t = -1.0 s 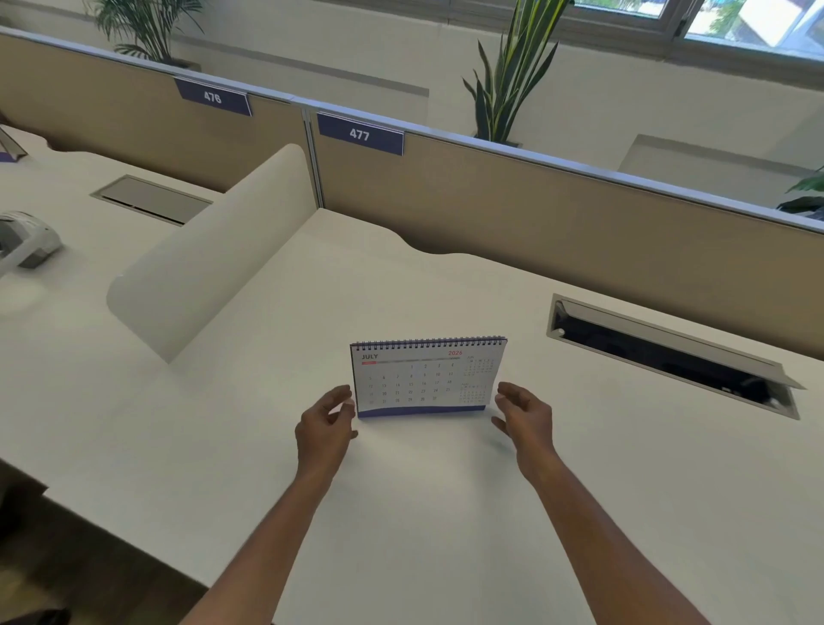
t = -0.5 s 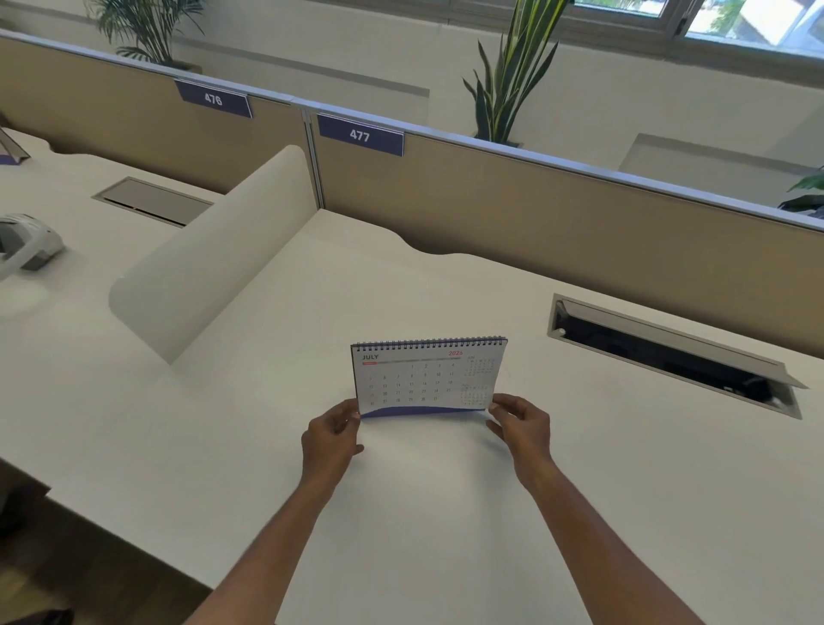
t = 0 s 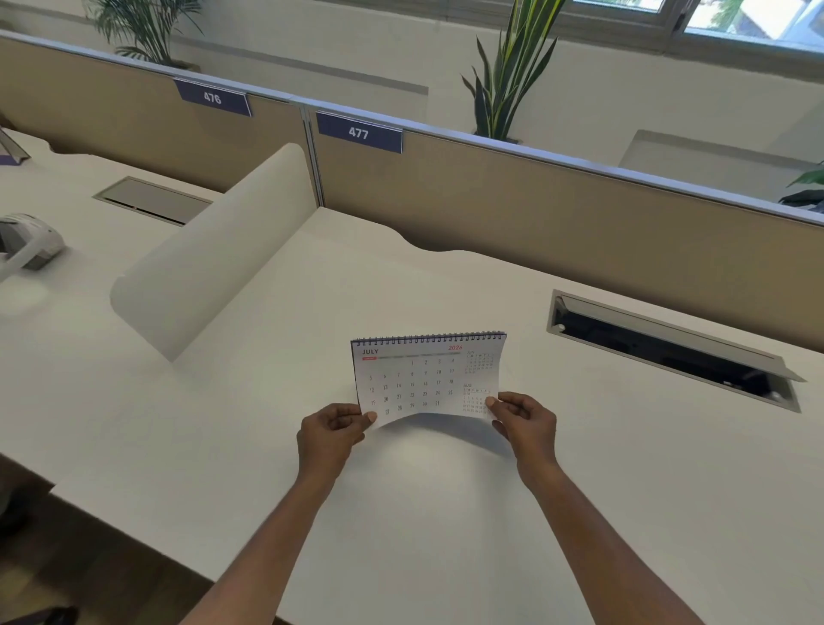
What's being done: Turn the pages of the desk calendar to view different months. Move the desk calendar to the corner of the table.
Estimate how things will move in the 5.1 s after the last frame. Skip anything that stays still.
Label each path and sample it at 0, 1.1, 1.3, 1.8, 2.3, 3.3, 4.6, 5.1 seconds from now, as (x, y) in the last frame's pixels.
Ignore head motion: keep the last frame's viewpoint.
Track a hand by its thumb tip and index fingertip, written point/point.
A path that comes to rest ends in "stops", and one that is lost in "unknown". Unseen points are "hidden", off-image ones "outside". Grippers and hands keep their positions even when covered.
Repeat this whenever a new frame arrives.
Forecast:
left hand: (373, 416)/(360, 415) (333, 378)/(339, 358) (343, 370)/(342, 345) (353, 334)/(353, 330) (353, 333)/(351, 336) (354, 330)/(358, 346) (356, 366)/(364, 351) (352, 367)/(356, 349)
right hand: (491, 402)/(498, 399) (521, 370)/(506, 361) (514, 360)/(508, 345) (506, 324)/(503, 322) (506, 324)/(500, 325) (504, 323)/(493, 342) (491, 372)/(487, 340) (489, 369)/(491, 342)

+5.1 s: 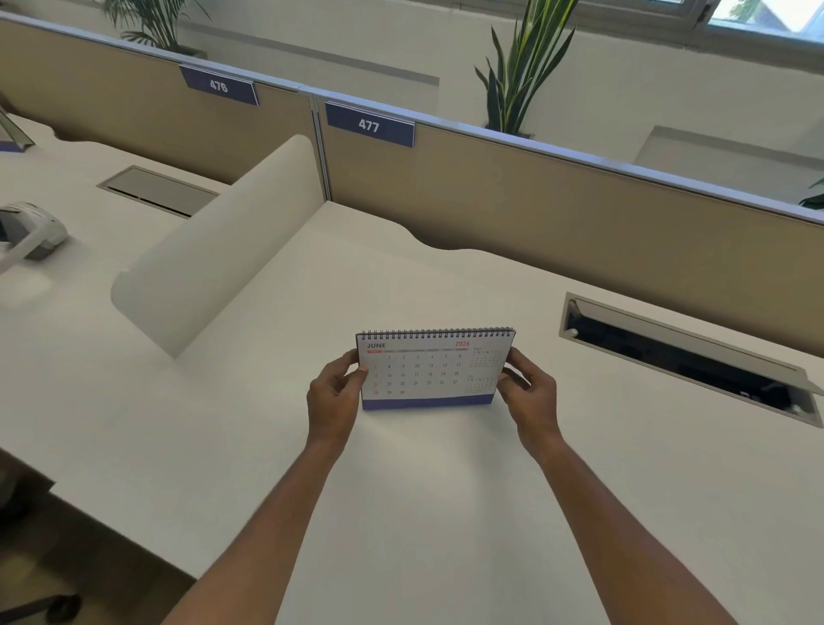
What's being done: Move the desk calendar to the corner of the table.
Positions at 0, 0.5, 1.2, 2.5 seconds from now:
white spiral desk calendar: (433, 370) (434, 369) (396, 295) (361, 246)
left hand: (359, 372)/(363, 353) (374, 402)/(357, 359) (342, 311)/(327, 283) (325, 293)/(300, 261)
right hand: (501, 377)/(503, 348) (489, 404)/(499, 356) (445, 322)/(454, 281) (403, 295)/(413, 247)

